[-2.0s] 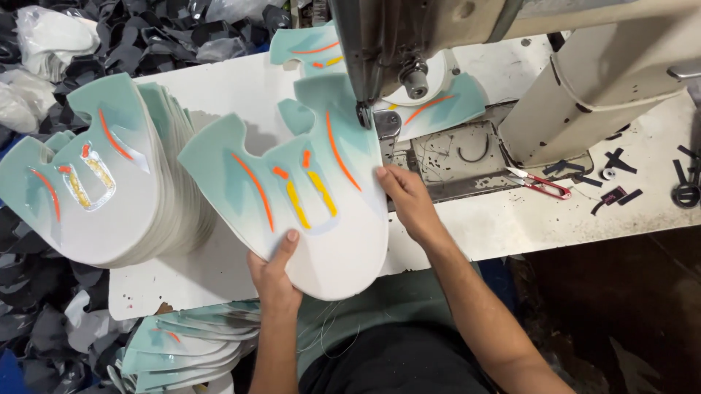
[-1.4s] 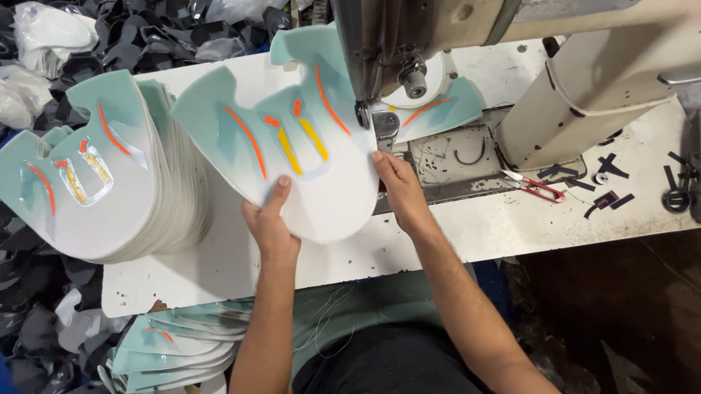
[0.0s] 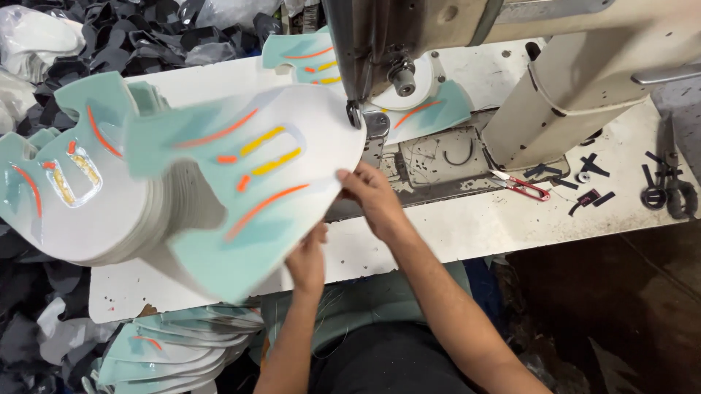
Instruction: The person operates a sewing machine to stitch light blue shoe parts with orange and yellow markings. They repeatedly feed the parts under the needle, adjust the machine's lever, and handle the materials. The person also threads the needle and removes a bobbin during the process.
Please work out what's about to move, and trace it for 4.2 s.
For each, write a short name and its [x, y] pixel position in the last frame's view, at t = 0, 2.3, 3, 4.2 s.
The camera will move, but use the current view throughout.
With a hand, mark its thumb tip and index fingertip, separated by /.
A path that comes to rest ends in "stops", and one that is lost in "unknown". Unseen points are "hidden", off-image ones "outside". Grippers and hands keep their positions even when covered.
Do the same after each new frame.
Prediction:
light blue and white shoe upper: [266, 153] [294, 206] stops
left hand: [312, 219]/[306, 208] [290, 270]/[274, 249] [278, 249]/[269, 233] [276, 248]/[268, 234]

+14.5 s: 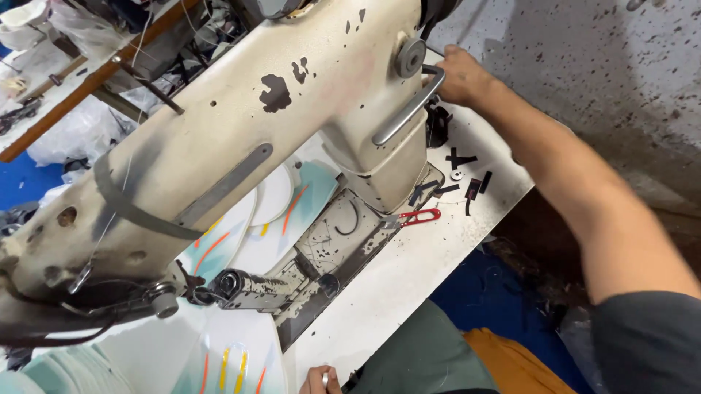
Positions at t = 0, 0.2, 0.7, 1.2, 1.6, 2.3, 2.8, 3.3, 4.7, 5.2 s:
small metal bobbin: [325, 379] [329, 377] [328, 376] [327, 377] [339, 375] [348, 358] [345, 360] [344, 370] [353, 371] [347, 371]
left hand: [331, 365]/[327, 371] [332, 363]/[329, 372] [331, 362]/[328, 371] [333, 364]/[329, 371] [340, 364]/[336, 370] [350, 354]/[344, 361] [348, 354]/[342, 363] [346, 360]/[340, 367] [351, 359]/[343, 368] [354, 356]/[345, 365]
right hand: [441, 86]/[434, 94] [450, 94]/[437, 96] [440, 86]/[433, 90] [439, 87]/[433, 95] [446, 80]/[438, 80] [469, 96]/[457, 90] [453, 81]/[448, 75] [442, 80]/[434, 67] [442, 81]/[438, 69] unknown

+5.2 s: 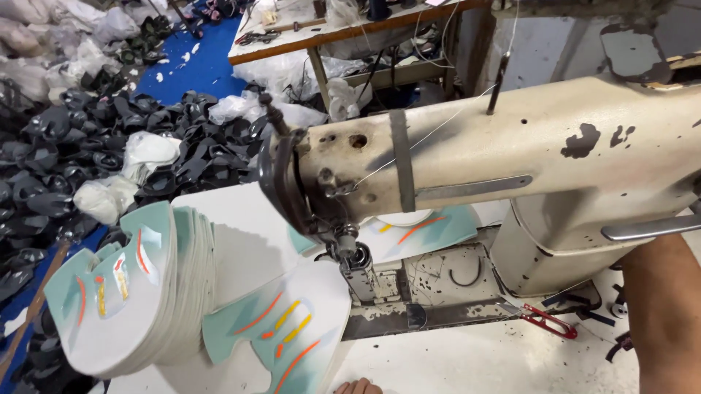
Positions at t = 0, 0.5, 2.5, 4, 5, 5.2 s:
small metal bobbin: [384, 393] [385, 389] hidden [383, 382] outside [397, 388]
red thread snips: [547, 322] [547, 322] [555, 305] [535, 308] stops
left hand: [386, 385]/[372, 387] [392, 387]/[385, 386] [320, 367]/[329, 375] outside outside [286, 392]/[292, 384]

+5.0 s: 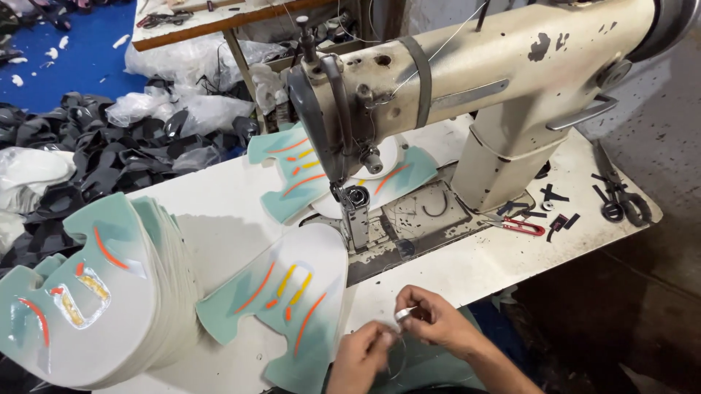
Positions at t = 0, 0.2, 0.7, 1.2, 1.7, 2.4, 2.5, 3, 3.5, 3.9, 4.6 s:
small metal bobbin: [402, 314] [417, 304] [379, 314] [379, 279] [405, 275] [389, 273] [387, 275] [384, 279] [379, 287] [383, 277] [381, 271]
left hand: [389, 339]/[387, 327] [297, 362]/[300, 354] [377, 335]/[369, 311] [180, 372]/[196, 348] [140, 372]/[127, 355] [129, 389]/[116, 380] outside [245, 341]/[252, 327] [354, 302]/[342, 273] outside [295, 293]/[299, 295]
right hand: [404, 324]/[402, 315] [416, 311]/[417, 307] [389, 320]/[385, 308] [383, 288]/[382, 279] [409, 282]/[406, 273] [394, 282]/[390, 271] [391, 281]/[387, 271] [389, 284]/[384, 273] [384, 291]/[378, 278] [387, 281]/[382, 271] [386, 277]/[382, 265]

